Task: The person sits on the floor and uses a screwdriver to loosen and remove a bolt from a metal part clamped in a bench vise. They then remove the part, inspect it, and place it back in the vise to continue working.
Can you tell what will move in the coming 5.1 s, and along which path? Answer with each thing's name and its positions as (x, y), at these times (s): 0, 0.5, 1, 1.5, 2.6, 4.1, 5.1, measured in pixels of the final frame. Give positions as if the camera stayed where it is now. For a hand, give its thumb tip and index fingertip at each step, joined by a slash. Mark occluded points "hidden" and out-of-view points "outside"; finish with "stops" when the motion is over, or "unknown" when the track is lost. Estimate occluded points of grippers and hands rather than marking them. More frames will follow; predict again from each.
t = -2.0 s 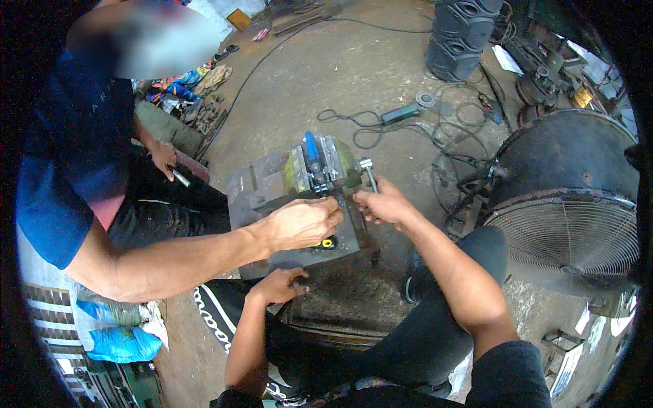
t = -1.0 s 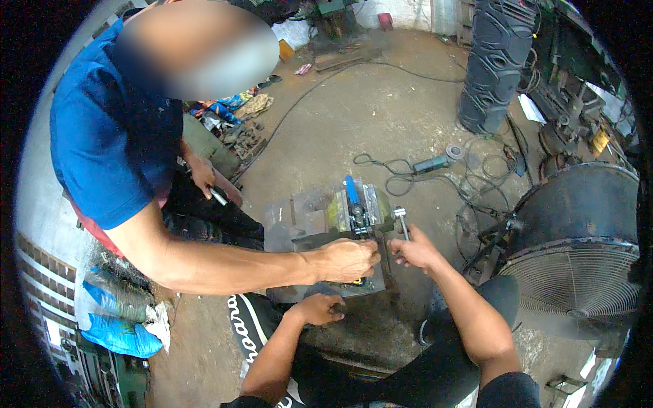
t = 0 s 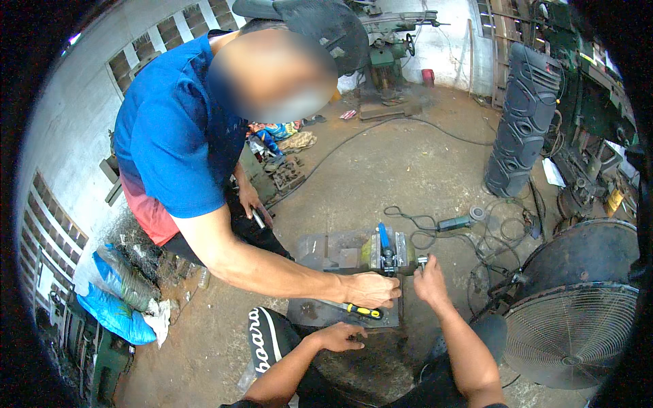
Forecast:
metal file with yellow and black handle: (347, 307) (347, 307) (347, 307) (352, 311) (396, 337) (400, 340) (396, 343)
left hand: (364, 347)/(367, 336) (360, 349)/(362, 338) (359, 347)/(361, 335) (349, 312)/(348, 303) (437, 320)/(433, 305) (423, 326)/(418, 316) (419, 325)/(415, 318)
right hand: (415, 272)/(432, 254) (414, 278)/(427, 260) (429, 225)/(438, 223) (357, 320)/(364, 308) (397, 344)/(389, 359) stops

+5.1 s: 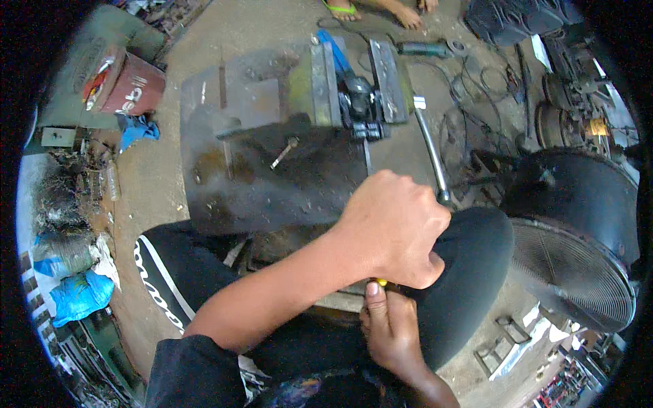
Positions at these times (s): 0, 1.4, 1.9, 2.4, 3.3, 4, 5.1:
metal file with yellow and black handle: (381, 280) (384, 264) (385, 260) (371, 307) (324, 253) (333, 267) (350, 210)
silver vise handle: (432, 150) (432, 150) (432, 150) (432, 150) (432, 150) (413, 124) (419, 136)
left hand: (420, 243)/(407, 223) (419, 232)/(408, 210) (435, 231)/(418, 209) (415, 278)/(399, 257) (327, 221)/(304, 216) (313, 267)/(315, 267) (345, 231)/(350, 220)
right hand: (374, 274)/(369, 301) (375, 267)/(369, 298) (374, 268)/(368, 296) (359, 306)/(356, 334) unknown

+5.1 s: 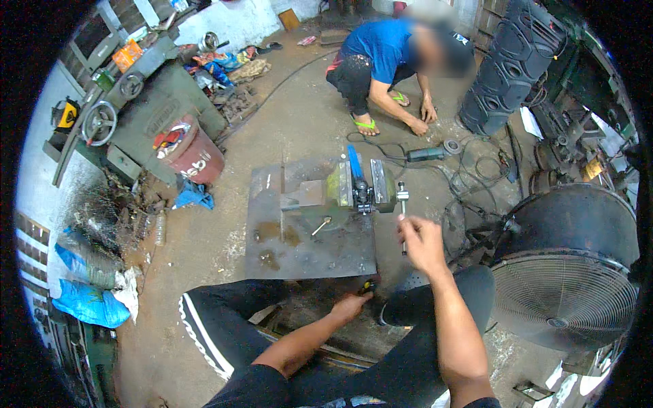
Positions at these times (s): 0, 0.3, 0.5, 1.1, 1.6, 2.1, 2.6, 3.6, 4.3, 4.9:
metal file with yellow and black handle: (366, 287) (389, 290) (381, 280) (347, 258) stops
black universal joint with blue shaft: (360, 186) (360, 186) (360, 186) (360, 186) (341, 181) (342, 146) (283, 148) (199, 274) (167, 262) (203, 261)
silver vise handle: (403, 214) (402, 217) (402, 217) (395, 213) (391, 202) (391, 204) (408, 225) hidden hidden hidden
left hand: (362, 306)/(366, 297) (386, 310)/(395, 303) (372, 292)/(364, 288) (340, 178)/(333, 161) (346, 176)/(345, 176) (345, 120)/(345, 110) (285, 116)/(290, 98) (189, 228)/(198, 221) (147, 204)/(205, 215) (155, 221)/(243, 260)
right hand: (402, 217)/(403, 230) (413, 212)/(410, 228) (415, 207)/(412, 222) (395, 222)/(396, 232) (417, 184)/(406, 185) (423, 180)/(403, 186) (443, 154)/(419, 156) (220, 287)/(218, 245) (198, 306)/(187, 261) (215, 360)/(176, 327)

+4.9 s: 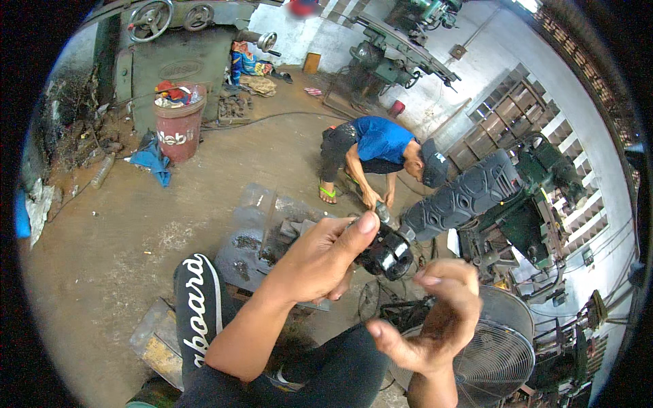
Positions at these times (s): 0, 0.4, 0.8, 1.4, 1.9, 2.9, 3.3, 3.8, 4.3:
black universal joint with blue shaft: (380, 248) (362, 253) (327, 237) (389, 275) (398, 271) (396, 272) (393, 278) (392, 274) (392, 268)
left hand: (370, 208)/(369, 257) (410, 278)/(362, 256) (373, 268)/(334, 233) (373, 259)/(373, 285) (377, 265)/(386, 280) (371, 238)/(404, 266) (369, 238)/(403, 254) (370, 235)/(394, 275) (371, 226)/(394, 280)
right hand: (356, 321)/(417, 273) (371, 325)/(398, 298) (406, 318)/(422, 295) (348, 294)/(388, 250) (380, 285)/(409, 255) (387, 287)/(419, 259) (374, 294)/(418, 263) (379, 293)/(421, 256) (389, 278)/(419, 241)

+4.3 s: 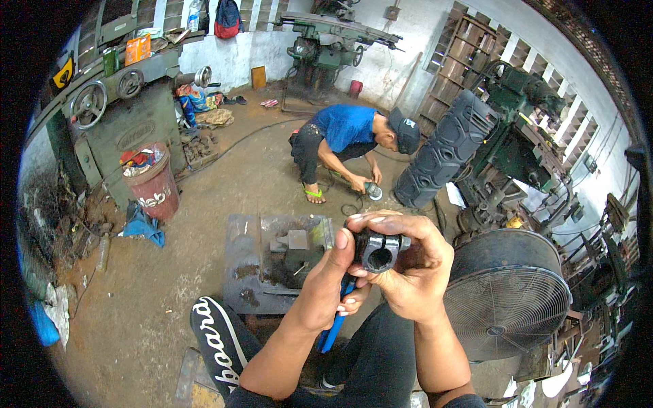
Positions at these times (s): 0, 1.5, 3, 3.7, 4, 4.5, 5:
black universal joint with blue shaft: (362, 257) (358, 255) (295, 216) (322, 225) (319, 222) (328, 260) (302, 289)
left hand: (321, 225)/(370, 268) (329, 239)/(364, 266) (309, 208)/(304, 210) (325, 225)/(308, 253) (321, 222)/(310, 250) (325, 232)/(326, 272) (298, 273)/(298, 307)
right hand: (351, 272)/(368, 225) (371, 325)/(417, 305) (346, 385)/(358, 373) (380, 367)/(386, 367) (378, 358)/(385, 360) (385, 349)/(401, 342) (388, 317)/(408, 304)

